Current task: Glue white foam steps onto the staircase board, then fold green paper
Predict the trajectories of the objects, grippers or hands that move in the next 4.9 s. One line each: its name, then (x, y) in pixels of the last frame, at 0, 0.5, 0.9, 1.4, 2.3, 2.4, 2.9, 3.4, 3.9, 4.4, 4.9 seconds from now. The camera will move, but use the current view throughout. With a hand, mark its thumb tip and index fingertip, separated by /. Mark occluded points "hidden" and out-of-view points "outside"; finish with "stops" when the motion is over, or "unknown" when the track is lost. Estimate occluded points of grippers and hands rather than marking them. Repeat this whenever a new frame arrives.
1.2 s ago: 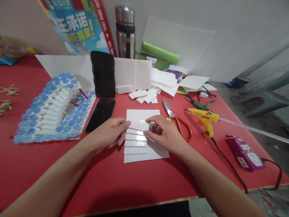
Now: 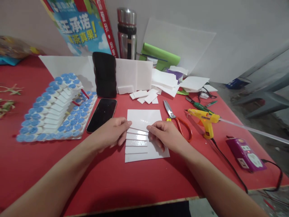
left hand: (133, 121)/(126, 133) (134, 121)/(125, 135) (135, 122)/(127, 134) (135, 123)/(127, 133) (140, 125)/(127, 134) (140, 126)/(126, 134) (134, 120)/(127, 133) (135, 121)/(128, 131) (133, 119)/(126, 135) stops

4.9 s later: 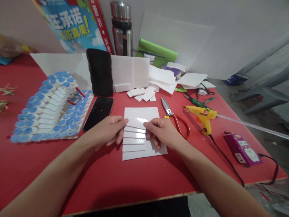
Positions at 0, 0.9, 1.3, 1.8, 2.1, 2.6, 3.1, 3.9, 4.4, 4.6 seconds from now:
white foam staircase board: (142, 133) (142, 133) (142, 133) (142, 133) (142, 133) (140, 123) (145, 124) (148, 129) (142, 125) (141, 149)
left hand: (128, 119)/(123, 132) (129, 120)/(124, 131) (133, 123)/(125, 132) (135, 123)/(124, 134) (122, 119)/(117, 129) (122, 113)/(121, 113) (134, 119)/(126, 116) (140, 126)/(142, 120) (126, 124)/(128, 122) (126, 132)/(129, 129)
right hand: (142, 123)/(149, 132) (143, 123)/(149, 134) (143, 123)/(149, 134) (144, 122)/(149, 133) (163, 113)/(164, 119) (161, 114)/(161, 117) (159, 116)/(160, 119) (157, 118)/(157, 119) (159, 113)/(161, 117) (169, 103)/(165, 113)

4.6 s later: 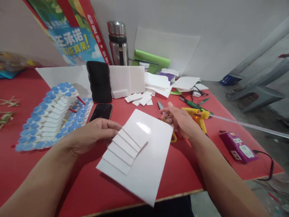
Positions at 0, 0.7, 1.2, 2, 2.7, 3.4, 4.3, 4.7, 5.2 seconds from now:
white foam staircase board: (139, 151) (139, 125) (133, 122) (134, 122) (134, 126) (135, 124) (131, 125) (128, 129) (132, 128)
left hand: (124, 135)/(127, 133) (104, 103)/(123, 111) (106, 105)/(121, 108) unknown
right hand: (163, 107)/(161, 115) (164, 115)/(159, 112) (162, 113)/(161, 114) (164, 110)/(162, 113) (163, 112)/(159, 113) (161, 112)/(159, 112) (160, 112)/(160, 114) (166, 110)/(162, 117) (168, 107)/(164, 116)

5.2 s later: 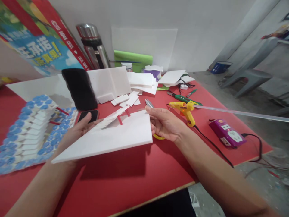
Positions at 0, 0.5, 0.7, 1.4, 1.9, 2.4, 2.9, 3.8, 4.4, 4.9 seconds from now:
white foam staircase board: (115, 133) (125, 116) (130, 121) (128, 132) (125, 134) (125, 134) (125, 135) (121, 148) (107, 157) (106, 159)
right hand: (145, 107)/(145, 116) (154, 94)/(146, 106) (144, 107)/(145, 107) (139, 114)/(139, 110) (135, 117)/(136, 113) (136, 117)/(136, 113) (136, 117)/(137, 116) (150, 107)/(140, 113) (146, 112)/(133, 111) (143, 116)/(133, 110)

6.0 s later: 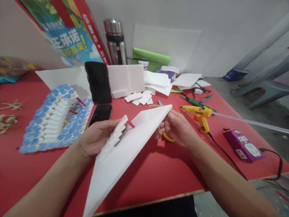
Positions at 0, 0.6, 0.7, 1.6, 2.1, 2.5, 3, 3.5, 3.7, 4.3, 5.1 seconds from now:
white foam staircase board: (126, 148) (126, 151) (125, 154) (114, 178) (98, 213) (115, 193) (129, 176) (134, 159) (137, 132) (131, 136) (130, 138)
yellow hot glue gun: (200, 114) (200, 114) (200, 114) (200, 114) (200, 114) (200, 114) (200, 114) (200, 114) (200, 114) (200, 114) (233, 107)
left hand: (123, 125)/(123, 125) (124, 128)/(126, 127) (123, 127)/(128, 128) (95, 144)/(102, 152) (79, 178)/(84, 187) unknown
right hand: (165, 113)/(150, 108) (164, 114)/(150, 108) (162, 114)/(150, 108) (165, 114)/(151, 108) (165, 115)/(152, 108) (165, 114)/(152, 108) (157, 149)/(147, 123) (181, 137)/(172, 129) (185, 130)/(174, 117) (194, 143)/(195, 132) (216, 113)/(208, 113)

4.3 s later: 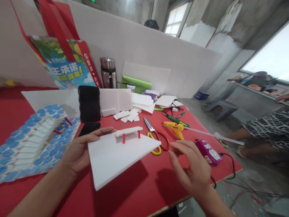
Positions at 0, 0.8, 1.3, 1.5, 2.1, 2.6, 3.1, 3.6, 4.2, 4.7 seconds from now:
white foam staircase board: (121, 153) (120, 154) (129, 162) (132, 164) (134, 165) (133, 168) (133, 172) (132, 173) (132, 173) (132, 176)
yellow hot glue gun: (176, 128) (192, 124) (181, 162) (173, 165) (165, 166) (168, 169) (169, 174) (171, 174) (171, 174) (173, 179)
left hand: (103, 139)/(111, 129) (104, 140)/(113, 133) (105, 144)/(116, 137) (106, 147)/(117, 138) (107, 148)/(119, 140) (106, 148)/(119, 141) (107, 148)/(119, 143) stops
right hand: (171, 152)/(170, 143) (183, 128)/(180, 129) (175, 178)/(169, 156) (173, 172)/(165, 160) (172, 167)/(161, 157) (172, 167)/(163, 160) (173, 165)/(168, 166) (176, 165)/(172, 167) (178, 165)/(175, 169) (184, 173)/(170, 166)

